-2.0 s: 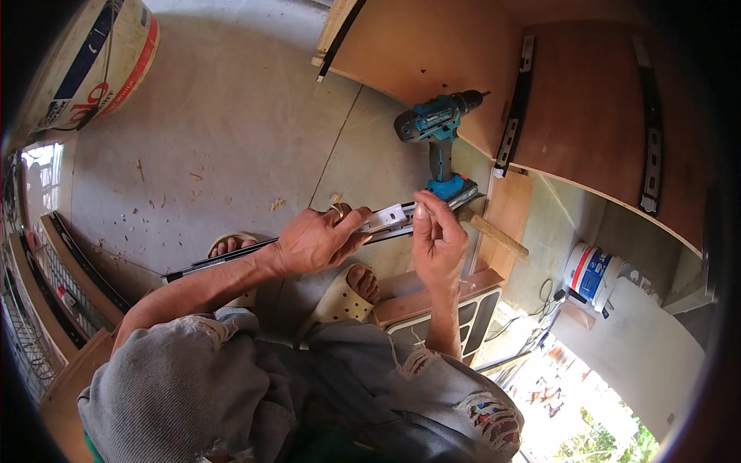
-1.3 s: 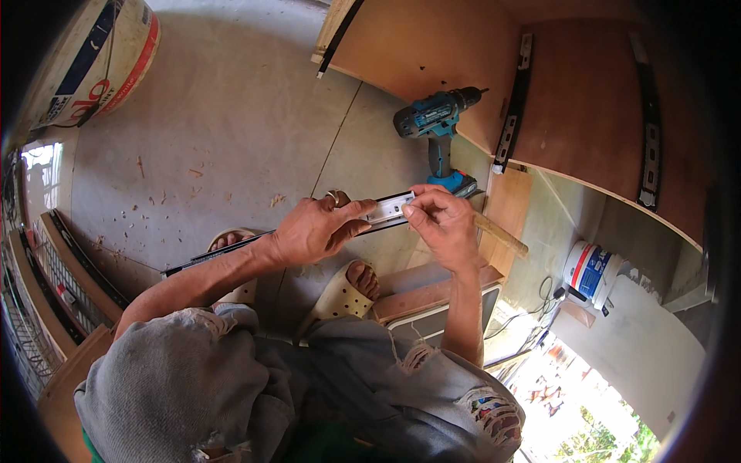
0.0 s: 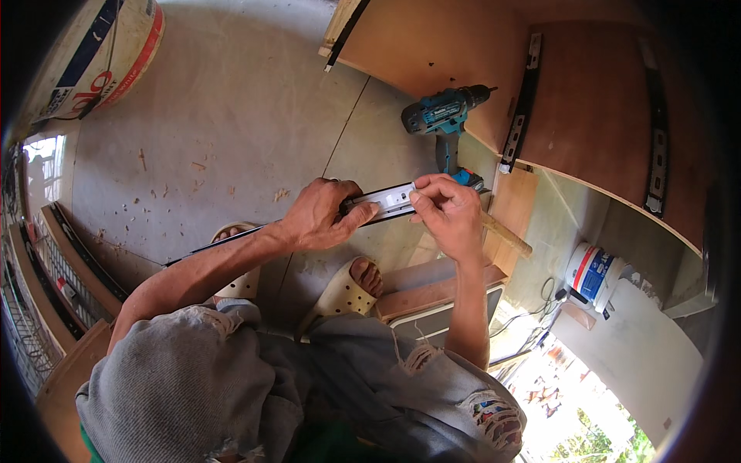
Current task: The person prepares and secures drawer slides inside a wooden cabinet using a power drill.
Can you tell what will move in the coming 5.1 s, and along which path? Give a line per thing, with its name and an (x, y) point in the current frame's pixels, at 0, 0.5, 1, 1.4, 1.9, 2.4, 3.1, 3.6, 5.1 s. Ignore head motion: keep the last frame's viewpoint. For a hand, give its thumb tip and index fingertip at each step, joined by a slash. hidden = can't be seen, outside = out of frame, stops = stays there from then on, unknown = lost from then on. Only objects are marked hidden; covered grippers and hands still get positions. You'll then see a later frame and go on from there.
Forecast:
black and silver drawer slide: (303, 225) (306, 226) (309, 224) (307, 226) (307, 228) (305, 227) (299, 226) (301, 224) (295, 239)
left hand: (373, 208)/(354, 211) (368, 221)/(355, 204) (371, 220)/(361, 211) (385, 211)/(365, 218) (384, 212)/(361, 219) (383, 212)/(360, 218) (385, 212)/(359, 217) (384, 212)/(355, 219) (386, 225)/(361, 234)
right hand: (413, 193)/(416, 199) (413, 200)/(415, 201) (406, 202)/(411, 203) (412, 201)/(416, 201) (412, 204)/(415, 202) (413, 206)/(417, 203) (414, 208)/(419, 207) (412, 207)/(418, 205) (414, 222)/(415, 198)

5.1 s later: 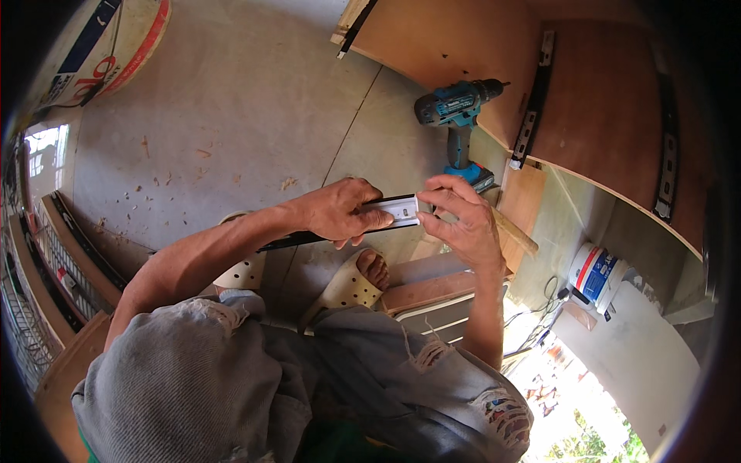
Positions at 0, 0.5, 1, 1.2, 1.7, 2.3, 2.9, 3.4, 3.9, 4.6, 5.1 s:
black and silver drawer slide: (301, 229) (289, 237) (284, 243) (283, 244) (283, 242) (281, 244) (282, 247) (282, 247) (285, 250) (292, 260) (291, 255)
left hand: (395, 216)/(369, 225) (395, 232)/(370, 242) (402, 246)/(372, 255) (401, 249)/(370, 258) (403, 247)/(369, 255) (402, 248)/(364, 255) (396, 246)/(365, 260) (394, 243)/(365, 256) (393, 244)/(367, 256) (386, 245)/(355, 256) (379, 240)/(361, 252)
right hand: (423, 214)/(425, 190) (426, 227)/(415, 218) (440, 240)/(425, 235) (436, 245)/(425, 238) (437, 251)/(420, 238) (432, 254)/(432, 245) (423, 250)/(427, 244) (423, 243)/(425, 237) (420, 244)/(424, 237) (405, 245)/(409, 240) (402, 242)/(404, 230)

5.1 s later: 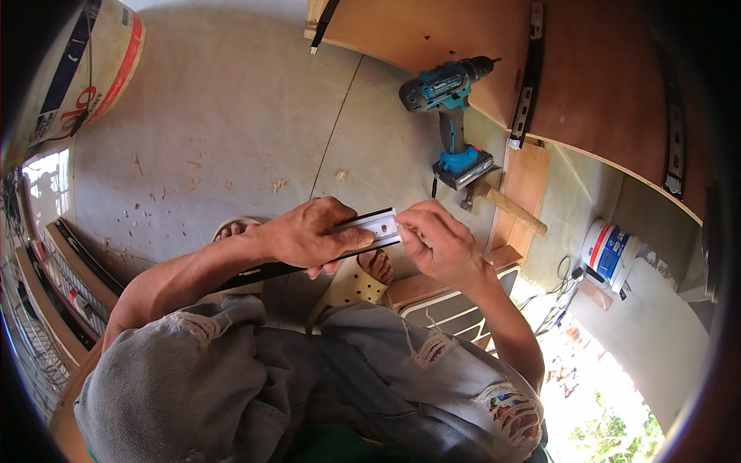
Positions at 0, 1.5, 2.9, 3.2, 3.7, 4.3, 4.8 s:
black and silver drawer slide: (285, 258) (280, 249) (289, 238) (285, 237) (293, 213) (279, 210) (276, 225)
left hand: (372, 237)/(357, 250) (348, 234)/(331, 244) (334, 231)/(331, 233) (336, 225)/(336, 223) (332, 211)/(318, 211) (337, 196)/(313, 197) (330, 213)/(317, 198)
right hand: (398, 237)/(398, 224) (371, 213)/(371, 234) (350, 215)/(361, 221) (346, 212)/(363, 219) (317, 219)/(336, 191) (330, 205)/(341, 162) (329, 221)/(333, 177)

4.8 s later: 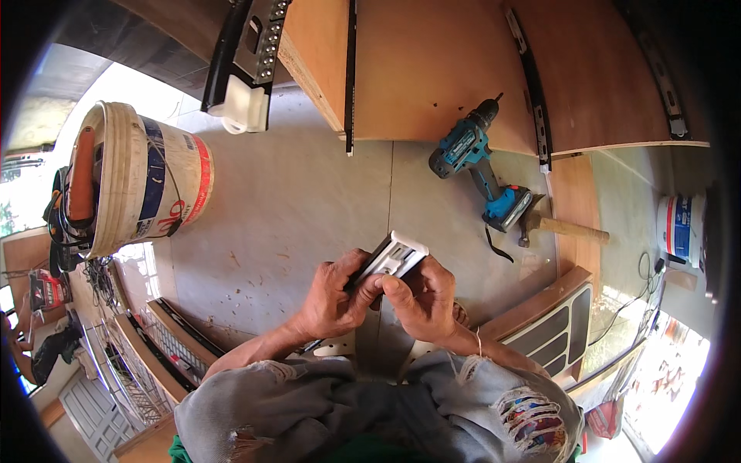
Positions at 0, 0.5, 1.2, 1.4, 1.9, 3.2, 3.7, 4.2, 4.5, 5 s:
black and silver drawer slide: (347, 295) (344, 298) (355, 295) (355, 297) (360, 298) (358, 295) (363, 294) (360, 289) (359, 280) (372, 280)
left hand: (385, 281)/(376, 271) (380, 280)/(377, 281) (400, 276)/(390, 277) (403, 274)/(391, 275) (409, 266)/(407, 272) (411, 248)/(412, 260) (408, 257)/(410, 259) (396, 262)/(406, 253) (389, 268)/(408, 245) (405, 285)/(403, 265)
right hand: (384, 287)/(383, 253) (377, 278)/(386, 263) (407, 263)/(404, 249) (410, 258)/(408, 249) (422, 249)/(416, 257) (440, 223)/(421, 241) (419, 239)/(417, 238) (407, 238)/(412, 236) (411, 233)/(417, 230) (431, 223)/(434, 214)

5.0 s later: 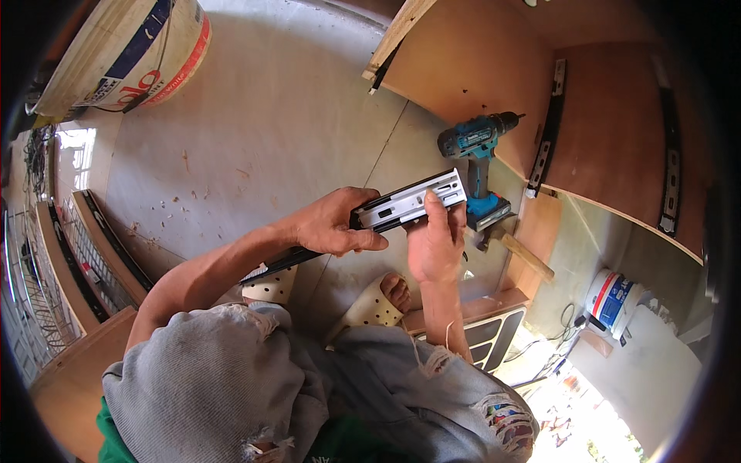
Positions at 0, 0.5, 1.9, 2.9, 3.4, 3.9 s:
black and silver drawer slide: (345, 229) (361, 239) (369, 238) stops
left hand: (384, 246)/(380, 224) (394, 236)/(388, 235) (377, 225)/(379, 235) (396, 243)/(390, 236) (397, 244)/(384, 235) (397, 215)/(387, 233)
right hand: (429, 193)/(434, 186) (424, 205)/(435, 190) (415, 202)/(423, 192) (422, 207)/(411, 184) (416, 208)/(412, 178) (412, 208)/(404, 185)

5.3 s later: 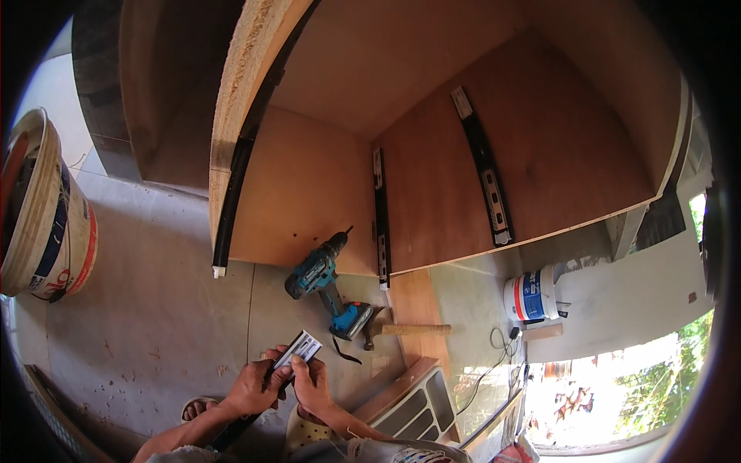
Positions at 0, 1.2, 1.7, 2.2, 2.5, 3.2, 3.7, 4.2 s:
black and silver drawer slide: (261, 394) (189, 367) (172, 360) (195, 364) stops
left hand: (288, 371)/(286, 373) (231, 356)/(239, 342) (227, 339)/(208, 328) (192, 327)/(182, 313) (98, 221)/(87, 195) unknown
right hand: (293, 357)/(278, 349) (262, 338)/(262, 323) (242, 333)/(245, 316) (262, 336)/(263, 319) (317, 196)/(320, 192) (315, 160)/(317, 163) stops

